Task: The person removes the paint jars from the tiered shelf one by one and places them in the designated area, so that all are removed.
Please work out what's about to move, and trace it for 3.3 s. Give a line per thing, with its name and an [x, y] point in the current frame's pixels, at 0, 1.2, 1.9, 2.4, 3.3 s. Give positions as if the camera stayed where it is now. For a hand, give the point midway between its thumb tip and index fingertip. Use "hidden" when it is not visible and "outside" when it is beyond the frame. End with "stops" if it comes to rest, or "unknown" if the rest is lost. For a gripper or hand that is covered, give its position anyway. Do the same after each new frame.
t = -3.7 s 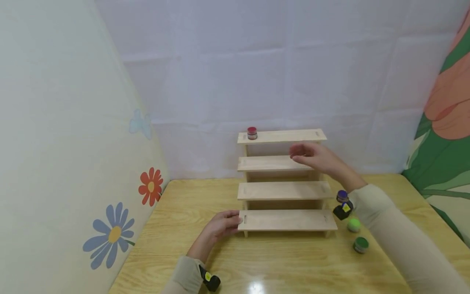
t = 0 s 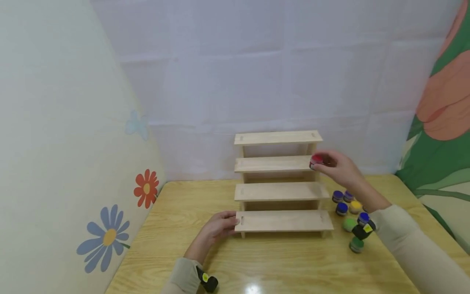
red paint jar: [316, 162] [361, 194] [377, 213] [376, 223] [373, 236]
right hand: [297, 159] [341, 191] [355, 209] [355, 220] [353, 232]

